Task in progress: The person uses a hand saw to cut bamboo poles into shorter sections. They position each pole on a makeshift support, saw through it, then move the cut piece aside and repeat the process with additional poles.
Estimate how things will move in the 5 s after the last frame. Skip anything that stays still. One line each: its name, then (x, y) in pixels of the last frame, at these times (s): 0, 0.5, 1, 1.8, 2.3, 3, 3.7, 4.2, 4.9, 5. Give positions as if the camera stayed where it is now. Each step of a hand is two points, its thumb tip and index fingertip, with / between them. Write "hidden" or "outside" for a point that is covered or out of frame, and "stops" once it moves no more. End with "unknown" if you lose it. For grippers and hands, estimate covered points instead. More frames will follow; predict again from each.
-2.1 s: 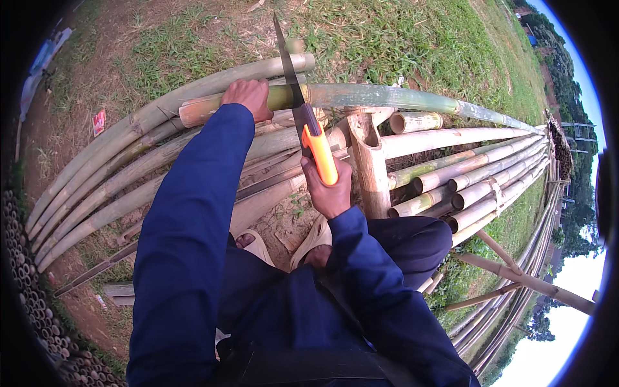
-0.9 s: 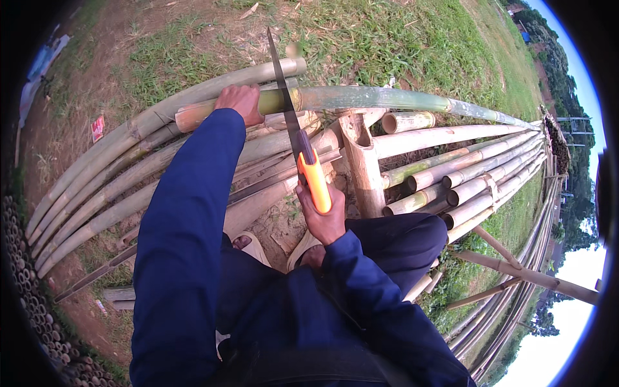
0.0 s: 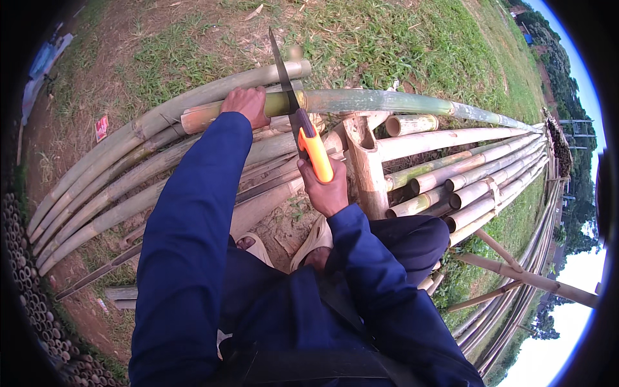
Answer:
hand saw with orange handle: (294, 106) (295, 116) (299, 135) (295, 144) (290, 125) (310, 183) (287, 117) (284, 119) (245, 146) (248, 148)
long green bamboo pole: (406, 103) (403, 102) (403, 102) (405, 100) (402, 100) (403, 104) (404, 105) (441, 116) stops
short bamboo end piece: hidden hidden hidden hidden hidden hidden (223, 122) (185, 98) (232, 102) (250, 102)
left hand: (263, 117)/(255, 95) (263, 117)/(254, 96) (262, 121)/(253, 98) (258, 118)/(248, 95) (261, 120)/(250, 97) (263, 124)/(253, 102) (254, 125)/(246, 107) (200, 99)/(182, 88) (246, 114)/(223, 95) (267, 118)/(243, 96)
right hand: (299, 165)/(303, 172) (303, 173)/(308, 179) (308, 196)/(309, 199) (303, 208)/(308, 212) (296, 186)/(301, 192) (316, 247)/(318, 241) (294, 175)/(300, 179) (298, 188)/(300, 180) (264, 209)/(263, 188) (270, 190)/(287, 156)

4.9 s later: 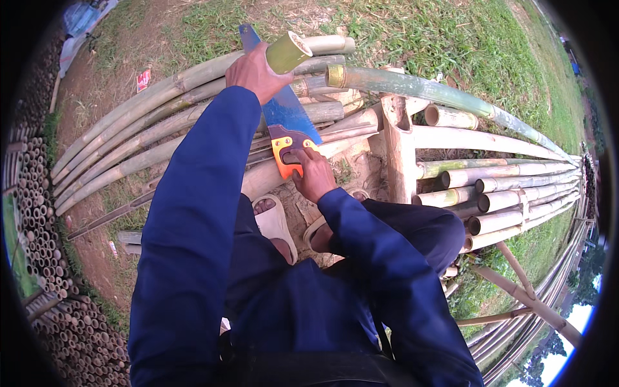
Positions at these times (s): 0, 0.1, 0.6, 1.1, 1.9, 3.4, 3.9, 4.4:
hand saw with orange handle: (284, 111) (287, 112) (273, 98) (273, 98) (273, 98) (275, 99) (284, 98) (281, 79)
short bamboo end piece: (276, 60) (294, 61) (507, 147) (433, 309) hidden hidden hidden hidden
left hand: (288, 73)/(268, 53) (308, 78)/(287, 56) (521, 175)/(514, 135) (435, 244)/(448, 197) (420, 290)/(451, 248) (285, 135)/(265, 135) (292, 134)/(282, 139) (300, 127)/(294, 124)
right hand: (293, 172)/(295, 151) (300, 150)/(323, 120) (484, 169)/(519, 162) (422, 307)/(430, 313) (451, 275)/(482, 268) (413, 203)/(433, 184) (415, 205)/(434, 187) (405, 203)/(425, 180)

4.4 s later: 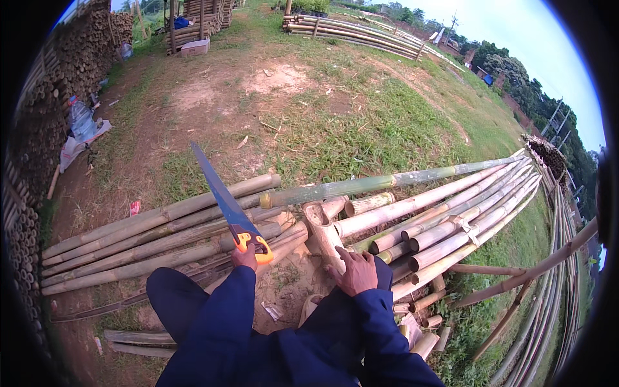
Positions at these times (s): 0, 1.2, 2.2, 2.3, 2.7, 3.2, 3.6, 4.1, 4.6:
hand saw with orange handle: (234, 213) (437, 226) (405, 204) (409, 210) (428, 219) (436, 224) (429, 211) (399, 207) (405, 205)
long green bamboo pole: (387, 181) (384, 180) (390, 183) (374, 181) (327, 193) (317, 203) (327, 204) (313, 214) (234, 234)
left hand: (251, 244)/(248, 244) (331, 205)/(331, 190) (343, 201)/(339, 190) (322, 198)/(320, 183) (165, 231)/(168, 212) (145, 209)/(150, 193) (301, 229)/(293, 210) (300, 230)/(298, 217) (149, 265)/(151, 247)
right hand: (330, 267)/(339, 246) (394, 249)/(410, 247) (360, 243)/(376, 238) (366, 247)/(381, 239) (387, 250)/(402, 243) (402, 251)/(424, 249) (405, 254)/(409, 253) (402, 242)/(393, 247) (387, 225)/(382, 229)

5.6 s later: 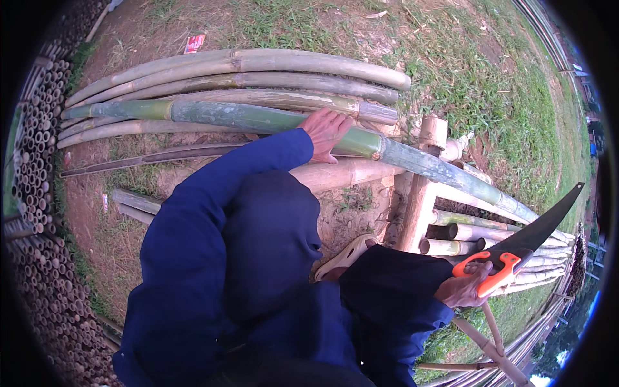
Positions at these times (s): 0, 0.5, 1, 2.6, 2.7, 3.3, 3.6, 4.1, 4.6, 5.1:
hand saw with orange handle: (522, 242) (518, 245) (518, 255) (517, 266) (517, 266) (518, 266) (518, 269) (521, 262) (521, 249) (516, 227)
long green bamboo pole: (368, 144) (336, 143) (325, 164) stops
thin split bamboo strip: (198, 152) (198, 152) (226, 150) (215, 132) (215, 131) (218, 99) (205, 104) (208, 106) (208, 96) (223, 107)
left hand: (335, 161)/(345, 121) (319, 149)/(328, 125) (284, 169)/(287, 154) (291, 166)/(292, 143) (290, 166)/(293, 143) (266, 128)/(278, 115) (260, 132)/(264, 115) (230, 124)/(239, 114) (256, 128)/(248, 108) (278, 134)/(280, 110)
right hand: (490, 264)/(488, 264) (490, 263)/(486, 264) (493, 266)/(487, 267) (495, 265)/(490, 260) (495, 264)/(490, 260) (494, 263)/(489, 260) (493, 265)/(489, 263) (496, 260)/(493, 258) (501, 250)/(500, 249) (483, 242)/(485, 242)

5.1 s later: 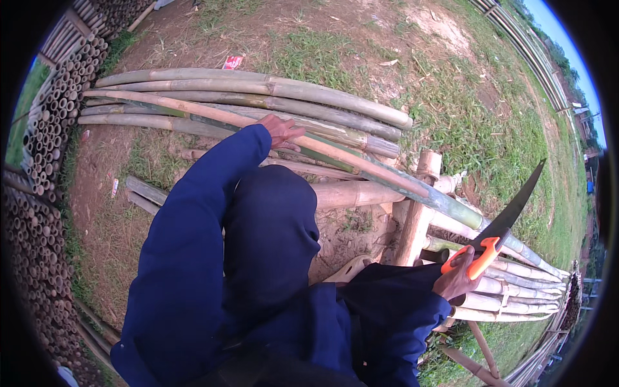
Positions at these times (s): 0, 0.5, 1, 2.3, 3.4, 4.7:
hand saw with orange handle: (498, 224) (438, 168) (422, 163) (428, 166) stops
thin split bamboo strip: (250, 123) (283, 136) (284, 140) (254, 160) (222, 150) (228, 125)
left hand: (297, 152)/(302, 132) (289, 149)/(305, 131) (278, 147)/(300, 127) (276, 173)/(281, 166) (262, 163)/(263, 158) (264, 143)/(259, 127)
right hand: (472, 248)/(474, 249) (417, 212)/(426, 206) (401, 213)/(404, 208) (419, 206)/(421, 197) (342, 215)/(352, 207) (345, 181)/(351, 163)

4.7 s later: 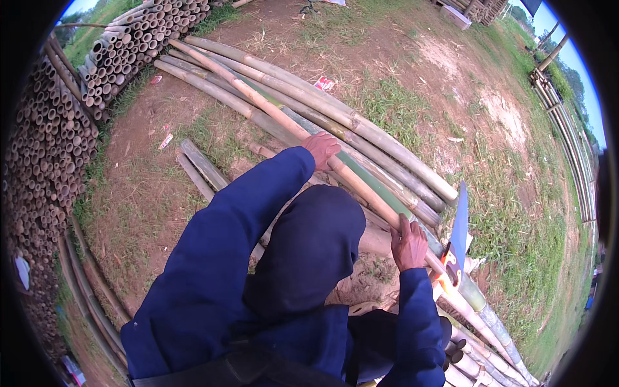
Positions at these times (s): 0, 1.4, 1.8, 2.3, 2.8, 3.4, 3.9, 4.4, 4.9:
hand saw with orange handle: (458, 237) (458, 237) (458, 237) (458, 237) (458, 237) (458, 237) (458, 237) (455, 244) (454, 250)
thin split bamboo strip: (309, 140) (335, 156) (337, 158) (334, 155) (346, 165) (353, 169) stops
left hand: (332, 170)/(334, 153) (356, 187)/(356, 161) (356, 187)/(355, 162) (352, 184)/(352, 159) (343, 180)/(347, 157) (384, 165)/(396, 137) (386, 226)/(403, 201) (391, 227)/(409, 205) (394, 219)/(402, 200)
right hand: (391, 230)/(402, 216) (392, 219)/(402, 204) (393, 220)/(401, 205) (388, 217)/(397, 202) (387, 216)/(407, 200) (394, 215)/(408, 207) (410, 225)/(420, 213) (428, 280)/(444, 267) (435, 285)/(437, 291)

